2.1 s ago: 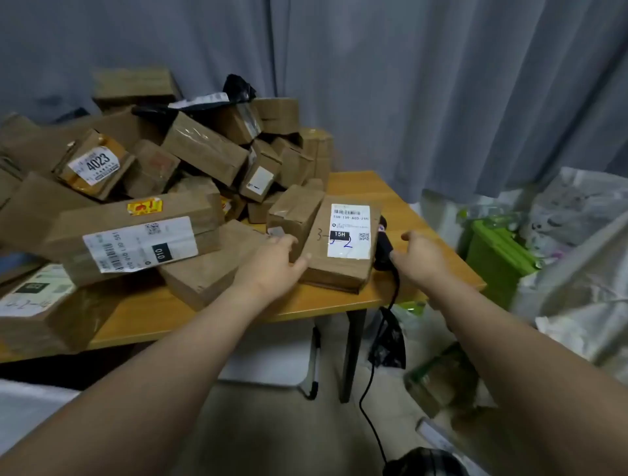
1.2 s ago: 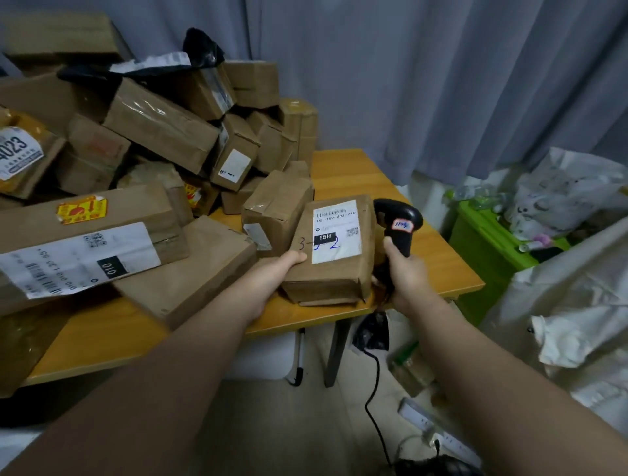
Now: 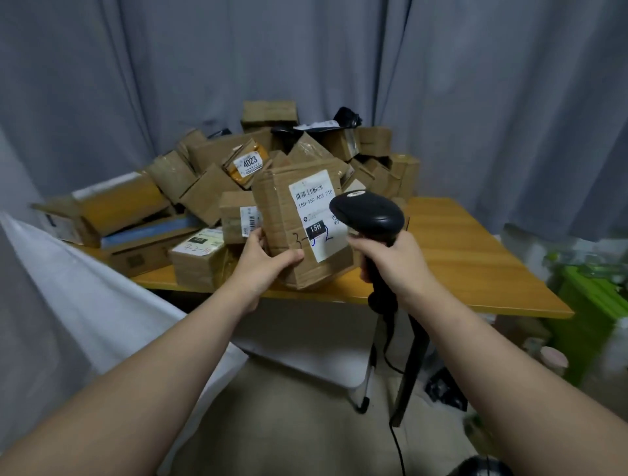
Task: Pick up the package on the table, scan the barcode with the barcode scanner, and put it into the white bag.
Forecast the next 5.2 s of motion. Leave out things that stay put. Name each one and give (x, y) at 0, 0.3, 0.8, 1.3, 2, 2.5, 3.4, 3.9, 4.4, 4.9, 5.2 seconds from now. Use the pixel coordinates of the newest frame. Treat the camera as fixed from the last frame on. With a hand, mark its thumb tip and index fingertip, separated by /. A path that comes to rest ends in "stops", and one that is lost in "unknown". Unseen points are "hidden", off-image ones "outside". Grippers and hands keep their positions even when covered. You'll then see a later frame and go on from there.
black handheld barcode scanner: (372, 222) (363, 223) (362, 228) (365, 225) (278, 319) (290, 313) (276, 285) (247, 285) (122, 295) (220, 285) (281, 261)
cardboard box with 15H label: (305, 222) (300, 224) (301, 224) (303, 220) (227, 317) (233, 325) (236, 325) (191, 296) (70, 362) (134, 432) (134, 432)
left hand: (304, 251)/(271, 224) (298, 250)/(264, 224) (298, 249)/(264, 224) (298, 250)/(264, 218) (224, 350)/(193, 332) (233, 355)/(203, 338) (237, 354)/(204, 336) (179, 333)/(147, 313) (77, 376)/(8, 365) (168, 255)/(140, 237) (249, 237)/(217, 197)
right hand: (349, 238)/(359, 253) (344, 241)/(354, 259) (345, 248)/(354, 264) (346, 244)/(355, 264) (266, 341)/(274, 354) (280, 333)/(291, 349) (268, 309)/(283, 317) (232, 316)/(233, 303) (116, 315)/(125, 311) (205, 307)/(210, 307) (263, 279)/(267, 272)

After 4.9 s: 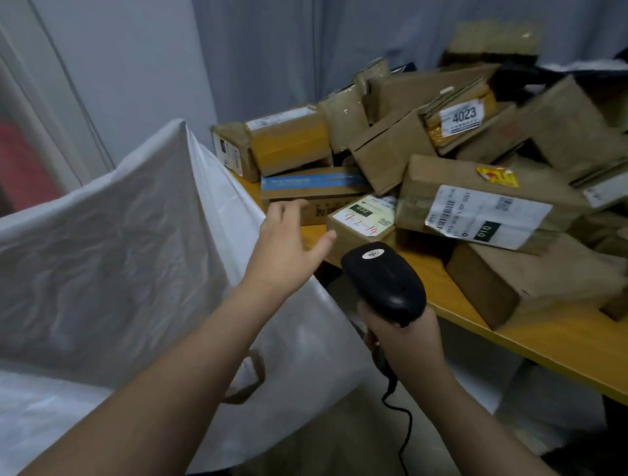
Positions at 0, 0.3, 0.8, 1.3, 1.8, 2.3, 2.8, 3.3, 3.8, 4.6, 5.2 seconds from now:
black handheld barcode scanner: (386, 287) (495, 293) (587, 257) outside outside outside (622, 281) outside (606, 305) (322, 277) (407, 282)
long cardboard box with 010 label and yellow sticker: (488, 205) (488, 205) (503, 199) (553, 234) outside (606, 233) (527, 243) (493, 263) (482, 264) (220, 299) (256, 382)
left hand: (333, 228)/(306, 195) (448, 235)/(416, 164) (457, 219)/(514, 172) (484, 267)/(535, 227) (582, 232)/(478, 127) (523, 169)/(442, 132) (489, 174)/(442, 126) (462, 202)/(422, 158) (449, 204)/(403, 160) (257, 274)/(229, 223) (337, 253)/(326, 217)
right hand: (357, 306)/(366, 310) (453, 306)/(467, 301) (540, 254)/(545, 254) outside outside outside (563, 306)/(574, 278) (578, 322)/(606, 365) (559, 327)/(574, 358) (305, 300)/(310, 305) (382, 301)/(388, 301)

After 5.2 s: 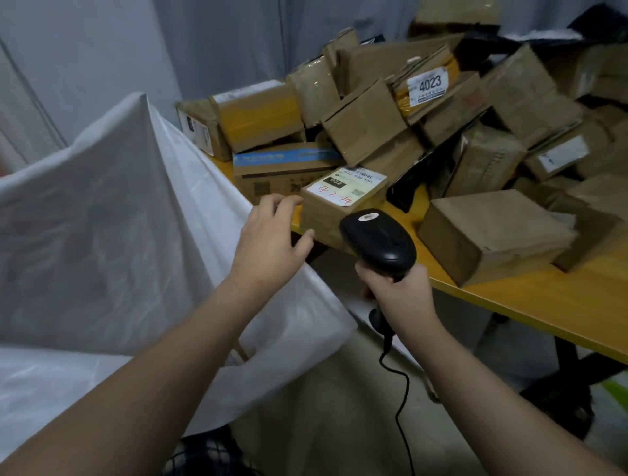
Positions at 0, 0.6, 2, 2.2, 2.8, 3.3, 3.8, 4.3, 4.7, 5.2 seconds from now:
black handheld barcode scanner: (380, 246) (627, 269) outside outside outside (615, 241) (584, 245) (620, 234) (579, 298) (554, 312)
cardboard box with 122 label: (494, 235) (466, 230) (449, 233) (468, 225) (452, 222) (438, 269) (440, 279) (450, 228) (460, 219) (462, 214)
left hand: (311, 223)/(299, 188) (513, 260)/(475, 195) (435, 287)/(491, 221) (517, 277)/(477, 203) (466, 289)/(460, 208) (544, 264)/(528, 200) (481, 227)/(467, 219) (505, 219)/(506, 181) (517, 214)/(513, 176) (505, 211)/(512, 179)
right hand: (357, 267)/(362, 265) (584, 273)/(582, 275) (616, 248)/(581, 252) (598, 271)/(601, 254) (610, 254)/(603, 244) (538, 253)/(557, 231) (525, 252)/(554, 239) (546, 244)/(558, 231) (524, 315)/(544, 320) (515, 328)/(524, 340)

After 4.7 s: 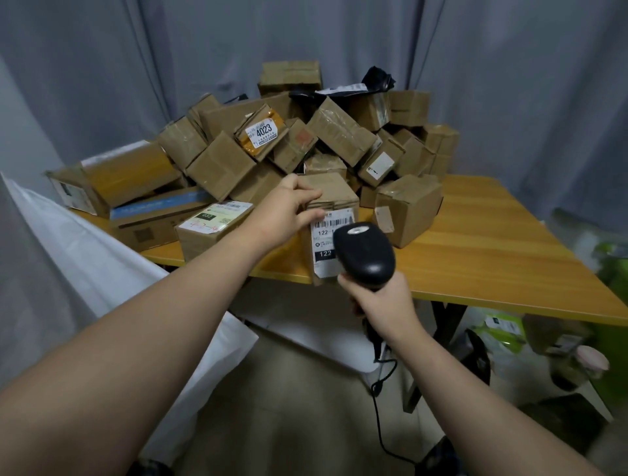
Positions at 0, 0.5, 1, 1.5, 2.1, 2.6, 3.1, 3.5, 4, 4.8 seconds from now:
black handheld barcode scanner: (365, 258) (353, 271) (360, 269) (362, 263) (364, 258) (357, 253) (349, 234) (342, 228) (350, 228) (350, 227)
cardboard box with 122 label: (329, 226) (331, 225) (329, 226) (330, 225) (334, 221) (315, 212) (309, 204) stops
left hand: (323, 211)/(319, 186) (314, 210)/(318, 187) (314, 209)/(318, 187) (316, 203)/(324, 184) (329, 206)/(361, 196) (295, 209)/(328, 184) (294, 202)/(319, 171) (300, 193)/(316, 167) (295, 197)/(315, 168) (297, 199)/(317, 169)
right hand: (339, 279)/(349, 279) (333, 291)/(340, 297) (337, 287)/(343, 291) (341, 282)/(346, 291) (342, 280)/(349, 286) (342, 277)/(350, 285) (340, 260)/(346, 258) (334, 253)/(340, 248) (342, 256)/(348, 254) (333, 253)/(340, 246)

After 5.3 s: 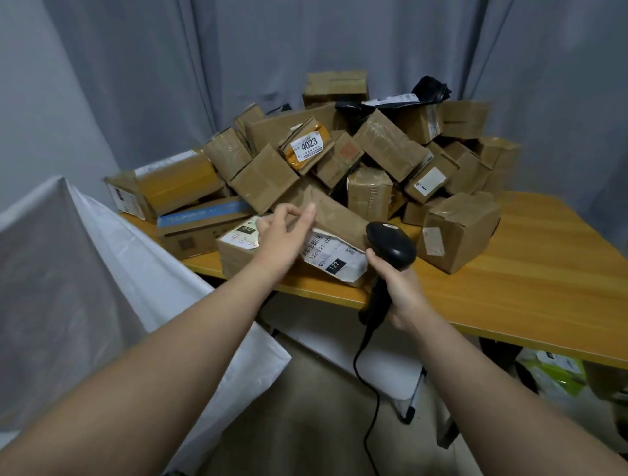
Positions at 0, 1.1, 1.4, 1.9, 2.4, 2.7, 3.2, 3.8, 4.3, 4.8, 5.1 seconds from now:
black handheld barcode scanner: (391, 249) (186, 311) (242, 285) (346, 263) (397, 266) (407, 261) (390, 263) (386, 266) (376, 265) (241, 278) (209, 302)
cardboard box with 122 label: (332, 238) (131, 400) stops
small cardboard box with green 032 label: (242, 245) (242, 245) (242, 245) (269, 246) (342, 264) (346, 258) (327, 251) (321, 248) (315, 243) (156, 284) (120, 333)
left hand: (317, 206)/(309, 215) (154, 315)/(136, 295) (194, 274)/(184, 251) (279, 253)/(247, 227) (337, 272)/(313, 252) (354, 289)/(328, 256) (344, 283)/(297, 241) (338, 275)/(285, 233) (337, 272)/(285, 230) (183, 305)/(135, 273) (138, 351)/(105, 325)
right hand: (361, 251)/(367, 249) (195, 335)/(195, 327) (238, 312)/(242, 309) (322, 283)/(328, 279) (357, 270)/(363, 259) (371, 274)/(379, 261) (360, 275)/(363, 282) (365, 282)/(365, 294) (352, 284)/(352, 285) (225, 304)/(230, 307) (199, 323)/(207, 308)

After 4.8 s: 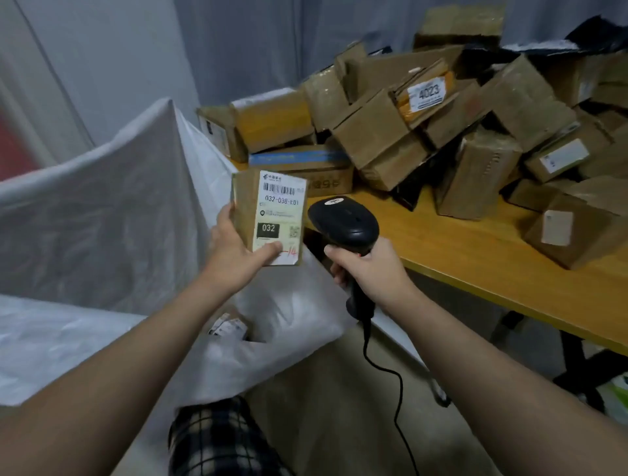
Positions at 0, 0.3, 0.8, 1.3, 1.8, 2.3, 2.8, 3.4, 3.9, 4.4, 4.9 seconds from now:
black handheld barcode scanner: (346, 228) (299, 246) (320, 241) (551, 248) outside outside outside outside outside outside outside
small cardboard box with green 032 label: (270, 217) (216, 259) (221, 312) hidden hidden hidden hidden hidden hidden hidden hidden
taped cardboard box with white label and small sticker: (584, 221) (584, 221) (584, 221) (584, 221) (591, 221) (535, 226) (492, 233) (510, 234) (518, 223) (486, 224) (478, 220)
left hand: (282, 244)/(236, 205) (224, 279)/(197, 250) (269, 227)/(263, 210) (462, 219)/(457, 190) outside/(594, 162) (530, 255)/(559, 186) (496, 197)/(459, 179) (526, 232)/(496, 207) (533, 237)/(504, 200) (533, 253)/(479, 160) (511, 246)/(463, 164)
right hand: (327, 251)/(331, 255) (288, 265)/(295, 253) (311, 258)/(320, 256) (519, 269)/(536, 267) outside outside (603, 242)/(616, 236) (596, 243)/(605, 238) outside (596, 266)/(599, 287) (603, 269)/(601, 286)

